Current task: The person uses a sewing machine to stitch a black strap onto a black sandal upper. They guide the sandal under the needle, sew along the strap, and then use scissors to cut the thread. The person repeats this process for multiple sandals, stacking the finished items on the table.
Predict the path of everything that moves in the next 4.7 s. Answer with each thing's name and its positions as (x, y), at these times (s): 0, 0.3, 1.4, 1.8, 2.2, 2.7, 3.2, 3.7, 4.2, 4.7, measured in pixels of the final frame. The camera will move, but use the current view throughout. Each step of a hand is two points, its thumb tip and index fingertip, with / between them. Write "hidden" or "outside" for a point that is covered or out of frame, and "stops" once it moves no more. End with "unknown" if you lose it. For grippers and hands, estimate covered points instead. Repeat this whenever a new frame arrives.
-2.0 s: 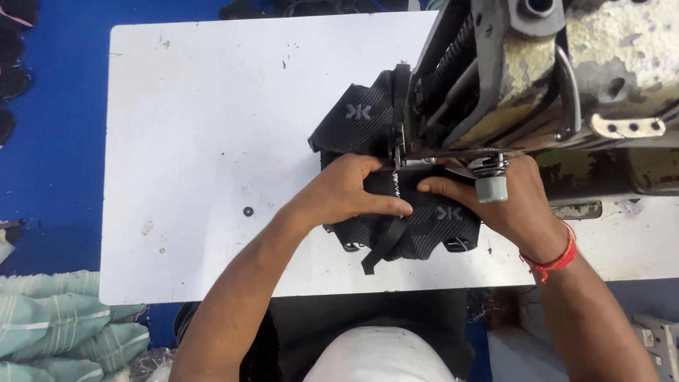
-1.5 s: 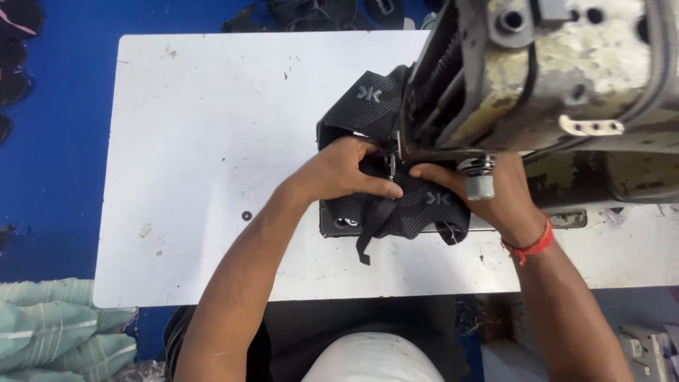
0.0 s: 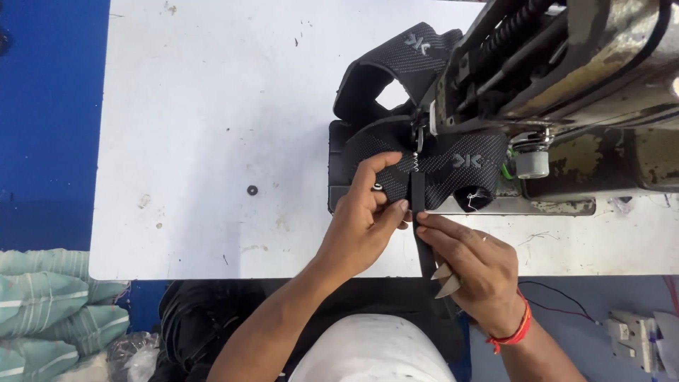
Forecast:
black sandal upper with strap: (424, 168) (423, 169) (419, 159) (414, 174) (410, 179) (400, 179) (399, 152) (392, 156) (390, 148) (406, 163)
black sandal upper with strap: (390, 72) (390, 72) (372, 78) (361, 83) (367, 82) (367, 74) (312, 119) (323, 181) (318, 167) (323, 205)
small metal thread snips: (446, 281) (440, 281) (469, 178) (480, 164) (480, 165) (480, 166) (463, 176) (445, 186) (443, 182) (451, 186)
left hand: (403, 202)/(395, 156) (401, 203)/(394, 157) (417, 160)/(396, 129) (419, 154)/(402, 120) (419, 152)/(405, 122) (408, 102)/(398, 104) (394, 140)/(383, 130) (391, 160)/(380, 135) (391, 151)/(383, 128) (331, 104)/(325, 128)
right hand: (429, 243)/(423, 227) (424, 244)/(418, 228) (458, 160)/(461, 141) (466, 153)/(469, 144) (463, 145)/(468, 141) (464, 156)/(467, 150) (467, 141)/(465, 124) (448, 182)/(438, 143) (447, 181)/(440, 135) (447, 187)/(448, 144)

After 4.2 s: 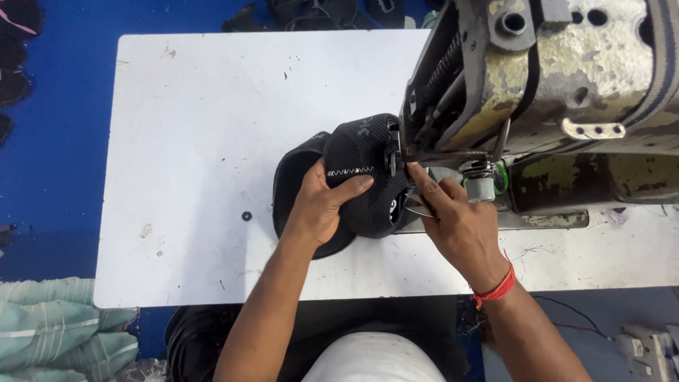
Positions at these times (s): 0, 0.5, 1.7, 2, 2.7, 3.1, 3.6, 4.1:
black sandal upper with strap: (368, 176) (384, 189) (366, 175) (364, 157) (390, 181) (393, 190) (392, 202) (387, 183)
black sandal upper with strap: (302, 196) (311, 232) (286, 167) (281, 163) (298, 80) hidden hidden hidden
small metal thread snips: (421, 206) (428, 209) (364, 196) (338, 184) (362, 249) (376, 286) (429, 246) (433, 227)
left hand: (368, 179)/(362, 157) (312, 137)/(309, 159) (286, 157)/(264, 173) (293, 171)/(272, 185) (296, 171)/(247, 154) (361, 155)/(367, 160) (368, 217)/(369, 208) (362, 193)/(364, 191)
right hand: (427, 204)/(413, 162) (426, 210)/(421, 170) (359, 214)/(384, 186) (333, 197)/(365, 193) (328, 235)/(355, 214) (375, 280)/(373, 260) (428, 232)/(421, 204) (429, 211)/(421, 187)

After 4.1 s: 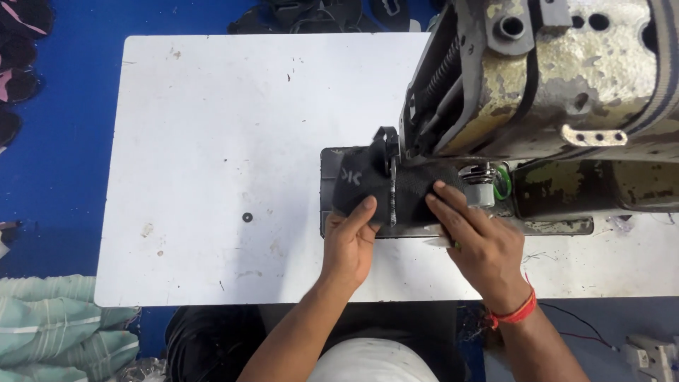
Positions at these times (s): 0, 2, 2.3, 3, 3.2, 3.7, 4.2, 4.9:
black sandal upper with strap: (395, 191) (368, 230) (371, 251) (402, 233) (396, 236) (393, 235) (390, 231) (388, 246)
small metal thread snips: (440, 237) hidden hidden (436, 279) (434, 277) (436, 272) (430, 274) (471, 249)
left hand: (369, 201)/(371, 198) (396, 217)/(401, 170) (391, 235)/(365, 225) (395, 230)/(385, 206) (392, 227)/(386, 216) (385, 221)/(372, 226) (380, 213)/(371, 217) (380, 220)/(374, 222)

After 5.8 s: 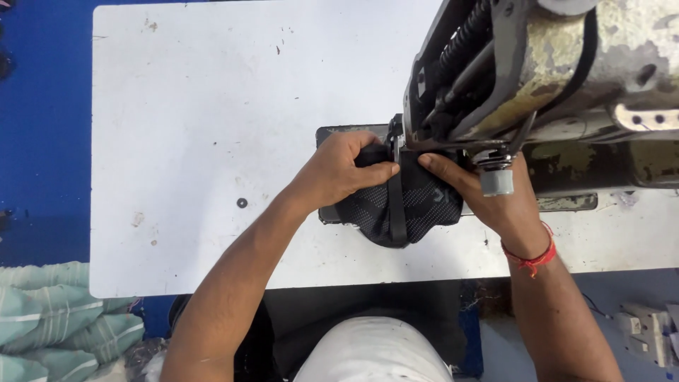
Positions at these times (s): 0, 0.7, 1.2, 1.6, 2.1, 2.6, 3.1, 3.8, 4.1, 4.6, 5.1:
black sandal upper with strap: (398, 196) (399, 192) (393, 187) (391, 188) (393, 182) (389, 174) (388, 170) (387, 180) (389, 177) (379, 164) (383, 162)
small metal thread snips: hidden hidden (418, 258) (412, 261) (434, 264) (453, 209) (451, 170) (456, 181) (456, 181) (433, 197) (437, 189)
left hand: (396, 170)/(387, 168) (392, 174)/(379, 163) (380, 219)/(359, 166) (380, 211)/(376, 168) (391, 207)/(371, 168) (393, 194)/(370, 153) (401, 160)/(369, 127) (397, 166)/(377, 126) (366, 144)/(366, 137) (387, 161)/(369, 133) (385, 153)/(365, 128)
right hand: (424, 163)/(427, 146) (430, 158)/(428, 149) (415, 230)/(398, 208) (398, 241)/(403, 212) (412, 248)/(405, 220) (422, 204)/(425, 164) (441, 161)/(439, 136) (436, 176)/(438, 145) (445, 166)/(450, 140) (440, 178)/(423, 146) (439, 187)/(421, 143)

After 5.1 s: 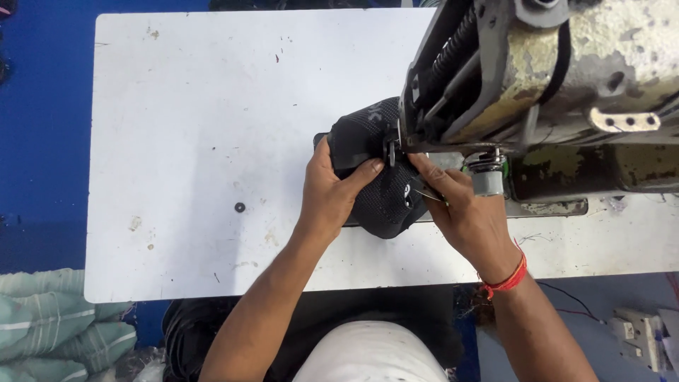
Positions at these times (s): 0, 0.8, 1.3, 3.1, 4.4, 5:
black sandal upper with strap: (379, 170) (379, 170) (384, 178) (346, 128) (398, 126) (398, 126)
small metal thread snips: (431, 195) (444, 195) (422, 236) hidden hidden hidden
left hand: (381, 160)/(361, 137) (356, 127)/(359, 122) (369, 205)/(370, 197) (362, 163)/(365, 160) (339, 248)/(332, 254) (350, 238)/(342, 246)
right hand: (432, 194)/(415, 152) (427, 199)/(424, 163) (404, 217)/(400, 193) unknown

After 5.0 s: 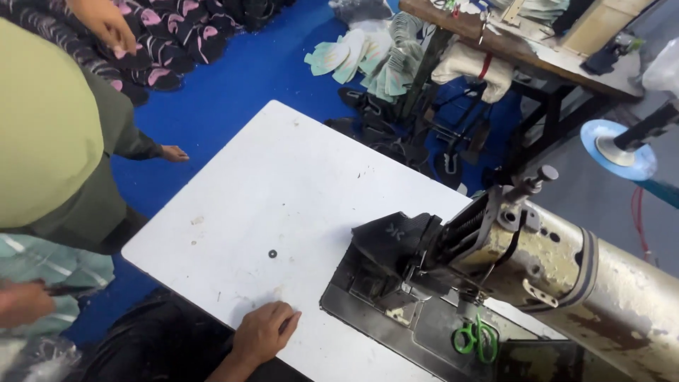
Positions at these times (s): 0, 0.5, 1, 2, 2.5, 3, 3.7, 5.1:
small metal thread snips: hidden hidden hidden (274, 245) (291, 226) (299, 208) (311, 212) hidden
nested stack of black sandal uppers: hidden hidden hidden (118, 327) (118, 327) (118, 327) outside outside
left hand: (297, 318)/(286, 321) (293, 321)/(280, 325) (250, 309)/(234, 288) outside (177, 348)/(179, 349) (126, 330)/(126, 330) (114, 343)/(112, 351) outside

